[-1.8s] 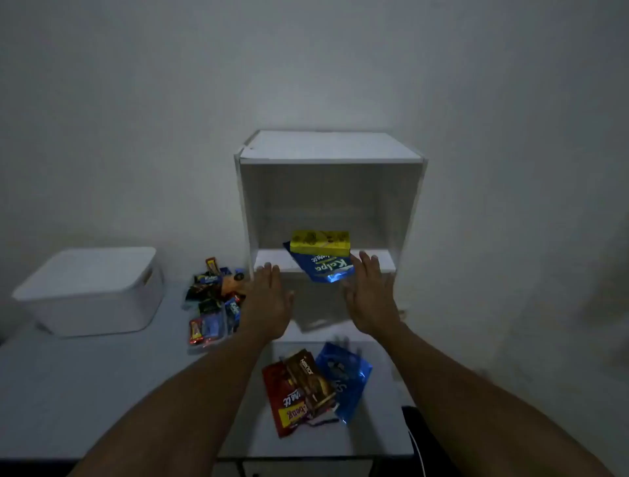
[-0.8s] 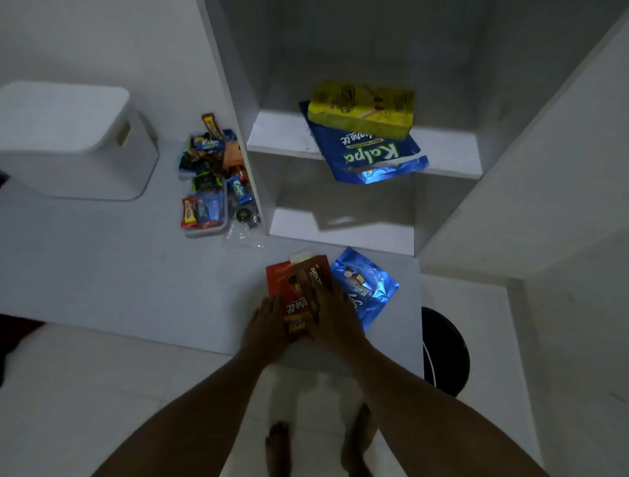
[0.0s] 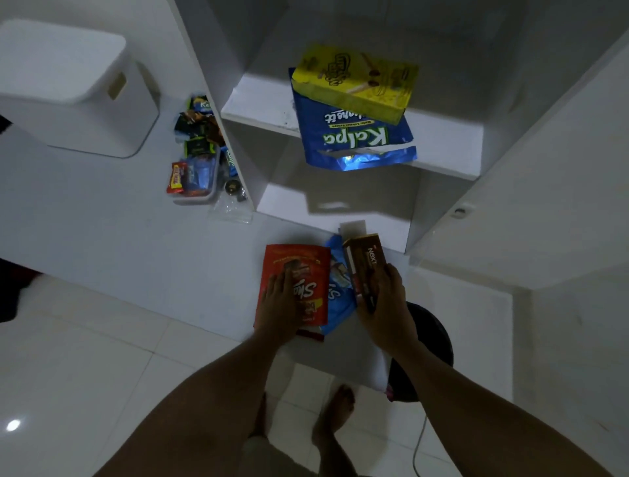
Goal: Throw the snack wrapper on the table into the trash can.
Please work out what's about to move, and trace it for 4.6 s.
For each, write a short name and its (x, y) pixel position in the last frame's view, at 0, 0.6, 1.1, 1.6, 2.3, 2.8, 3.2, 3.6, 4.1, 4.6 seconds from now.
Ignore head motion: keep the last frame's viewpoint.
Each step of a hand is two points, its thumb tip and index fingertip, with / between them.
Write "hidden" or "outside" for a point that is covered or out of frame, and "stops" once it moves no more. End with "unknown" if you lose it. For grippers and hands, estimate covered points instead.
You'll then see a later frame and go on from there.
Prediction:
red snack pouch: (297, 283) (303, 273) (305, 272) (277, 290) (295, 356) (380, 384) (421, 391) (408, 401) hidden hidden
brown snack box: (366, 266) (377, 264) (378, 260) (387, 246) (421, 305) (481, 312) (478, 328) (446, 356) (421, 327) hidden
light blue snack pouch: (339, 285) (353, 275) (349, 261) (342, 252) (361, 329) (430, 363) (441, 365) (417, 379) (406, 346) (406, 346)
left hand: (307, 301)/(288, 265) (358, 308)/(341, 267) (337, 286)/(337, 271) (341, 275)/(347, 255) (365, 341)/(349, 298) (437, 373)/(424, 333) (452, 370)/(436, 347) (421, 369)/(407, 360) (414, 341)/(397, 333) (432, 330)/(416, 322)
right hand: (360, 294)/(376, 261) (374, 296)/(392, 258) (375, 290)/(393, 254) (382, 280)/(404, 245) (422, 346)/(440, 307) (491, 354)/(503, 322) (500, 343)/(494, 313) (457, 361)/(447, 343) (433, 334)/(426, 323) (458, 323)/(446, 317)

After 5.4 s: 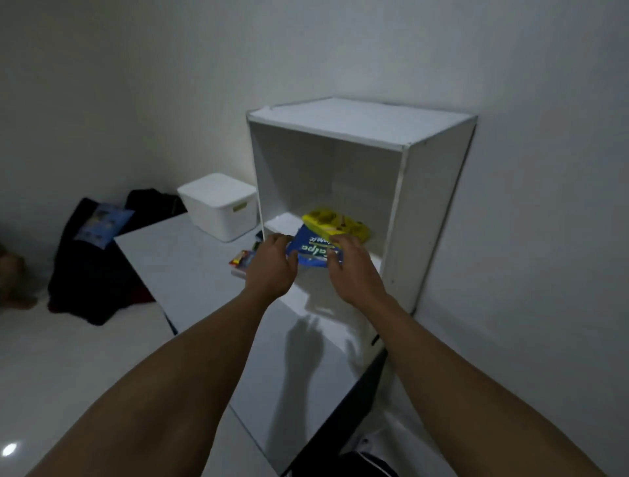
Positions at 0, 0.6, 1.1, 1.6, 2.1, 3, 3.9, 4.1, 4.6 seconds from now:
dark blue torn Kalpa pouch: (313, 249) (313, 249) (320, 248) (324, 237) (300, 223) (301, 315) outside outside outside
yellow snack box: (335, 225) (331, 227) (342, 223) (359, 204) (350, 194) (332, 268) outside outside outside
left hand: (294, 250)/(291, 238) (299, 214)/(300, 206) (316, 239)/(311, 235) (329, 235)/(328, 217) (300, 222)/(310, 219) (309, 312)/(307, 300) outside outside outside
right hand: (331, 253)/(329, 239) (335, 216)/(344, 207) (326, 222)/(344, 215) (340, 206)/(359, 201) (333, 202)/(355, 190) (333, 291)/(346, 272) outside outside outside

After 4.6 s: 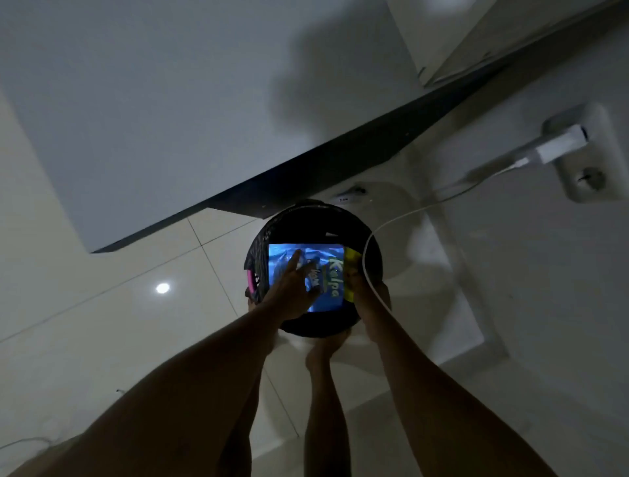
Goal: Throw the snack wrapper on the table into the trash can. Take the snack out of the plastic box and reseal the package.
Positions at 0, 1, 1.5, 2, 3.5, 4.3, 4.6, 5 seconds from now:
dark blue torn Kalpa pouch: (310, 275) outside hidden hidden hidden hidden hidden hidden
yellow snack box: (351, 272) outside hidden hidden hidden hidden hidden hidden

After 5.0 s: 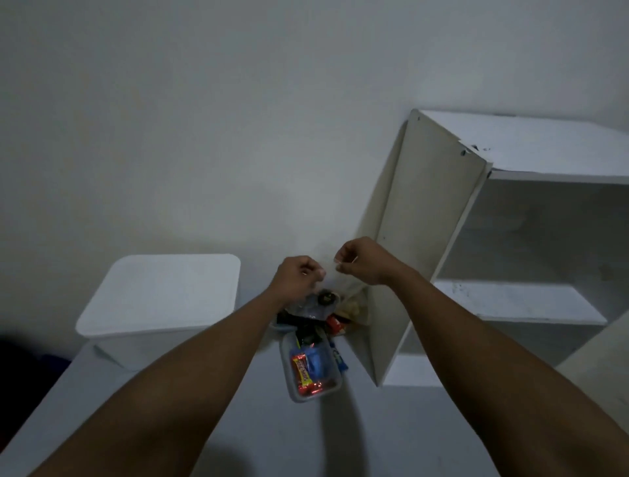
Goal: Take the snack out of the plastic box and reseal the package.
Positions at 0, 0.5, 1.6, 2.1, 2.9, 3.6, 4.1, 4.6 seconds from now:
clear zip bag of dark snacks: (321, 297) (314, 284) (314, 273) (319, 273) (327, 275) (321, 267) (316, 279) (307, 284)
left hand: (323, 274)/(322, 276) (316, 242)/(317, 246) (326, 232)/(321, 235) (322, 233)/(317, 227) (325, 241)/(320, 222) (307, 226)/(299, 210) (316, 237)/(314, 228) (310, 240)/(305, 226)
right hand: (336, 267)/(338, 264) (322, 243)/(328, 249) (331, 238)/(336, 241) (331, 230)/(333, 233) (329, 231)/(327, 235) (339, 224)/(340, 228) (320, 232)/(324, 242) (332, 245)/(336, 255)

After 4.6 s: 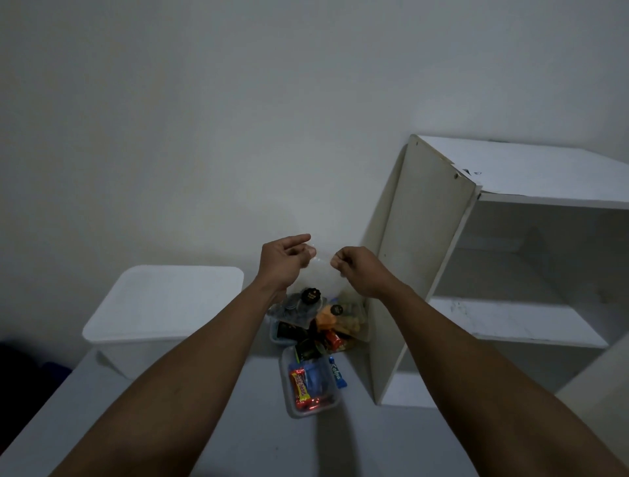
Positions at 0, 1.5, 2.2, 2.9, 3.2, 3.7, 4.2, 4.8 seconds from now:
clear zip bag of dark snacks: (307, 296) (266, 429) stops
clear zip bag of orange snacks: (336, 316) (336, 316) (336, 316) (338, 311) (333, 313) (316, 297) (304, 272) (306, 273)
left hand: (312, 253)/(307, 240) (258, 427)/(258, 429) (338, 330)/(345, 327) (340, 313)/(329, 294) (343, 316)/(326, 299) (312, 263)/(310, 272) (307, 237)/(308, 238) (310, 232)/(312, 235)
right hand: (332, 259)/(336, 269) (291, 424)/(286, 405) (354, 331)/(347, 326) (356, 321)/(358, 319) (353, 300)/(349, 304) (338, 267)/(337, 272) (319, 240)/(323, 248) (316, 234)/(318, 241)

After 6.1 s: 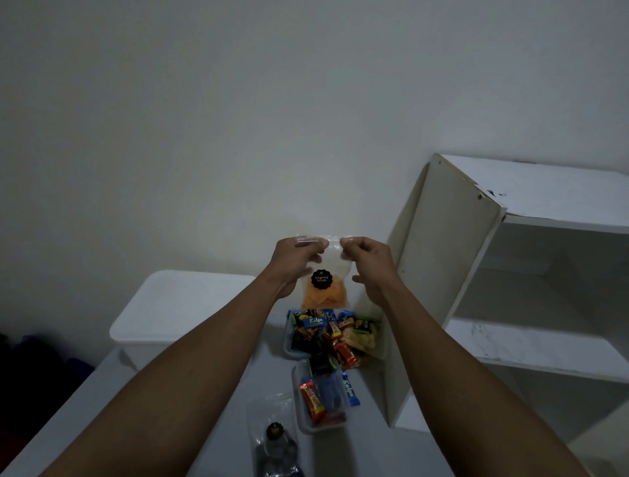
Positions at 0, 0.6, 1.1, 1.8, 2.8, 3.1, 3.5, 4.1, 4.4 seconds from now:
clear zip bag of orange snacks: (323, 277) (323, 276) (319, 280) (316, 277) (327, 384) (335, 469) outside stops
left hand: (328, 242)/(327, 242) (326, 236)/(325, 238) (326, 238)/(333, 242) (309, 236)/(313, 236) (315, 368)/(310, 373) (326, 458)/(321, 452) (325, 476)/(321, 467) (354, 350)/(354, 353) (370, 332)/(377, 330)
right hand: (341, 238)/(340, 245) (337, 240)/(338, 243) (328, 241)/(328, 248) (336, 247)/(336, 250) (333, 395)/(342, 389) outside outside/(360, 463) (375, 366)/(370, 360) (376, 359)/(378, 353)

